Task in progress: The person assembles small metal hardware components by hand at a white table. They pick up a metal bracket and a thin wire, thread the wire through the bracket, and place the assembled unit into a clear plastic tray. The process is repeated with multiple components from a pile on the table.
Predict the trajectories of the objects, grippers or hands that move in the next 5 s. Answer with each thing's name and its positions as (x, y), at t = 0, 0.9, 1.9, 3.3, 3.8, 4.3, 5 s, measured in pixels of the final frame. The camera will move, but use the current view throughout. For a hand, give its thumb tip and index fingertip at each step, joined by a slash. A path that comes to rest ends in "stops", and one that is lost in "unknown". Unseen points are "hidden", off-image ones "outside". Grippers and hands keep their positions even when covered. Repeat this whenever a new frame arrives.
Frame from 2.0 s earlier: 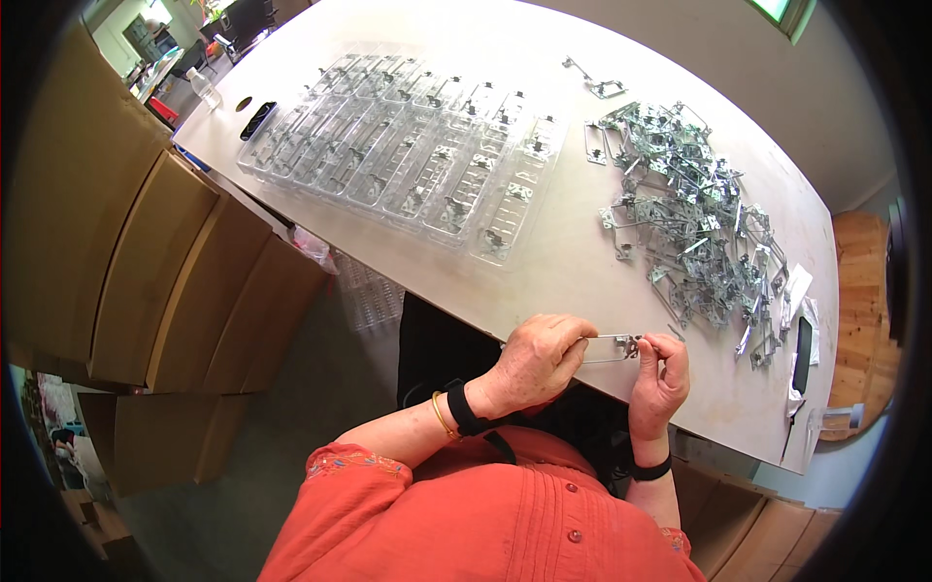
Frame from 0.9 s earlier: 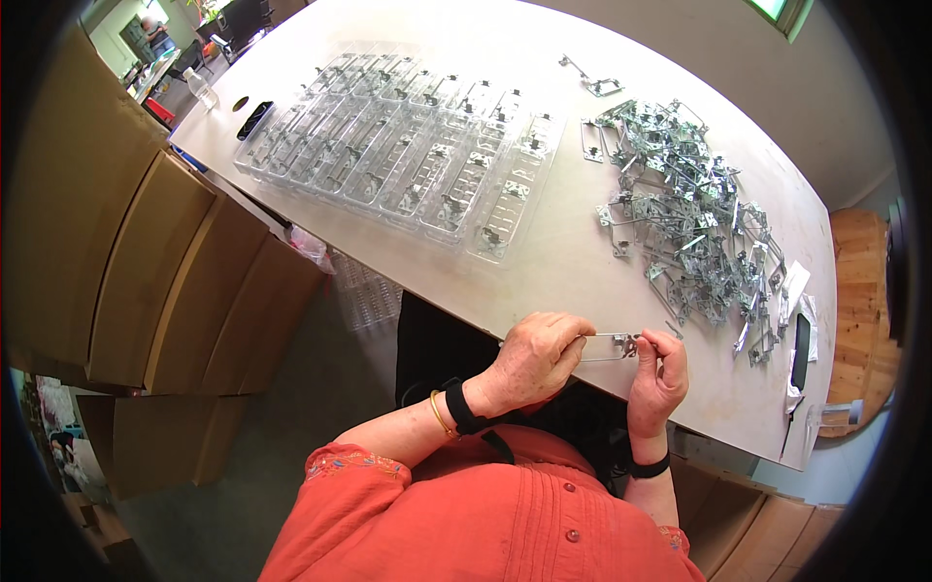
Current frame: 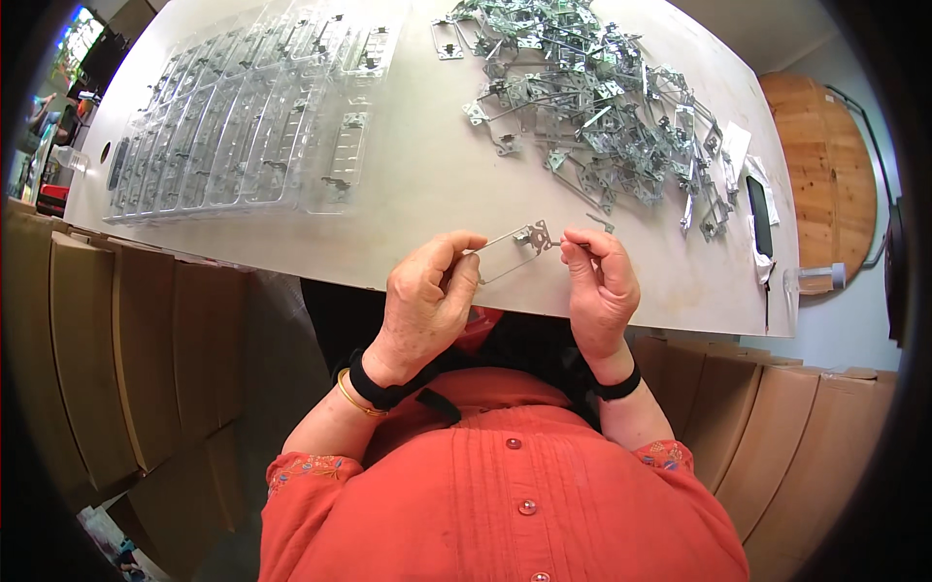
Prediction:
metal wire-frame bracket with end plates: (502, 255) (503, 255) (501, 258) (495, 236) (495, 235) (491, 215) (500, 222)
left hand: (470, 258)/(478, 242) (472, 254)/(478, 243) (472, 255)/(479, 246) (453, 220)/(447, 187) (528, 277)/(523, 235) (494, 273)/(515, 240) (500, 271)/(512, 242)
right hand: (562, 246)/(569, 236) (556, 246)/(562, 237) (553, 248)/(562, 241) (553, 255)/(558, 251) (560, 242)/(561, 230) (551, 244)/(555, 223) (550, 247)/(558, 237)

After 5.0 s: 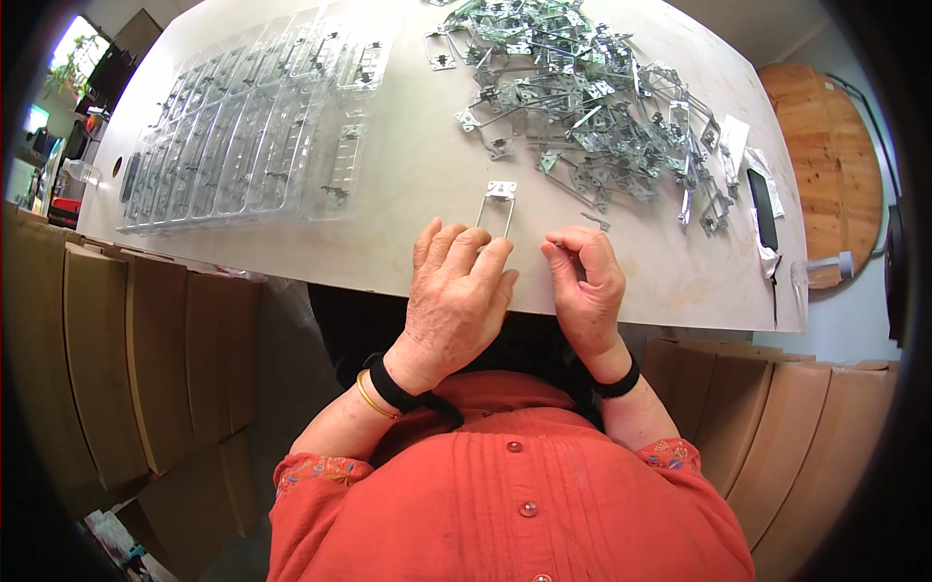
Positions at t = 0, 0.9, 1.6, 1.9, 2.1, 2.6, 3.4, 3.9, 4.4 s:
metal wire-frame bracket with end plates: (494, 224) (499, 226) (507, 252) (507, 253) (507, 253) (509, 255) (507, 254) (507, 253) hidden
small thin metal pin: (545, 244) (545, 242) (559, 236) (555, 234) (552, 229) stops
left hand: (496, 273)/(506, 244) (492, 252)/(486, 238) (479, 276)/(485, 260) (481, 277)/(484, 249) stops
right hand: (546, 248)/(553, 238) (552, 243)/(558, 232) (566, 239)/(571, 229) (563, 237)/(567, 227) (559, 231)/(563, 224) (556, 231)/(561, 224) (553, 229)/(560, 225) stops

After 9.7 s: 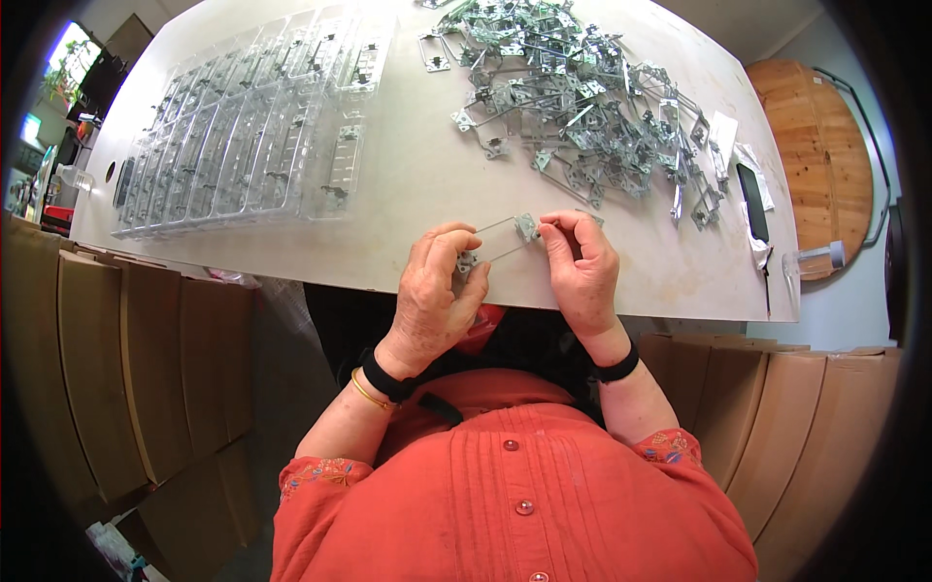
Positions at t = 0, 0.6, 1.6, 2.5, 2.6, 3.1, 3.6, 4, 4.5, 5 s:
metal wire-frame bracket with end plates: (498, 242) (493, 242) (455, 216) (454, 190) (429, 172) (122, 190) (197, 162) (219, 142) (229, 142) (226, 146)
left hand: (478, 266)/(473, 241) (469, 270)/(468, 243) (433, 239)/(427, 219) (435, 214)/(427, 211) (412, 198)/(403, 194) (140, 181)/(142, 185) (198, 155)/(197, 159) (225, 146)/(222, 153) (231, 147)/(226, 153) (228, 148)/(220, 146)
right hand: (542, 227)/(550, 224) (551, 221)/(557, 221) (554, 223)/(560, 224) (562, 221)/(564, 225) stops

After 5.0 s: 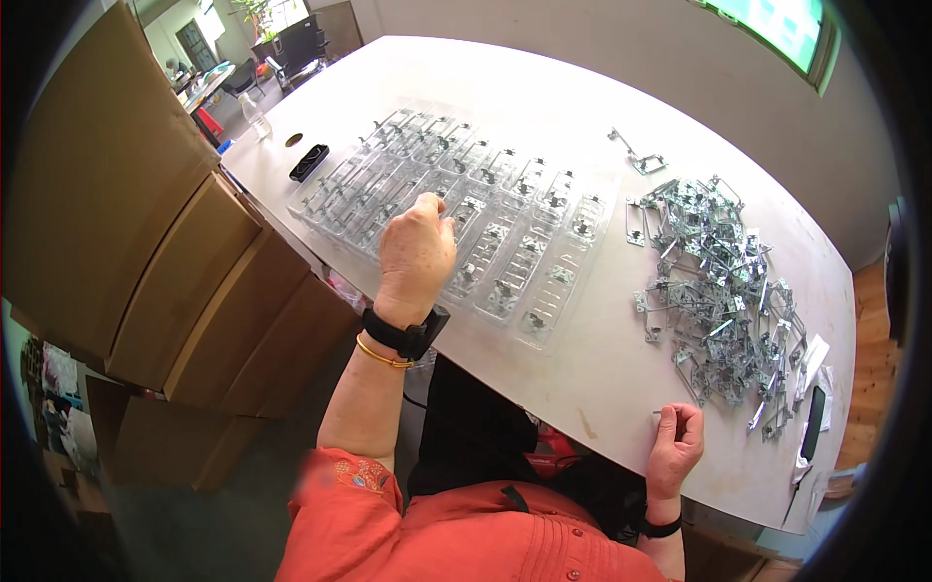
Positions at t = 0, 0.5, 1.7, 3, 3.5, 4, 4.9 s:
left hand: (448, 217)/(439, 209) (389, 203)/(398, 193) (432, 242)/(444, 232) unknown
right hand: (668, 409)/(668, 413) (668, 409)/(669, 413) (667, 408)/(668, 412) (654, 406)/(660, 409) stops

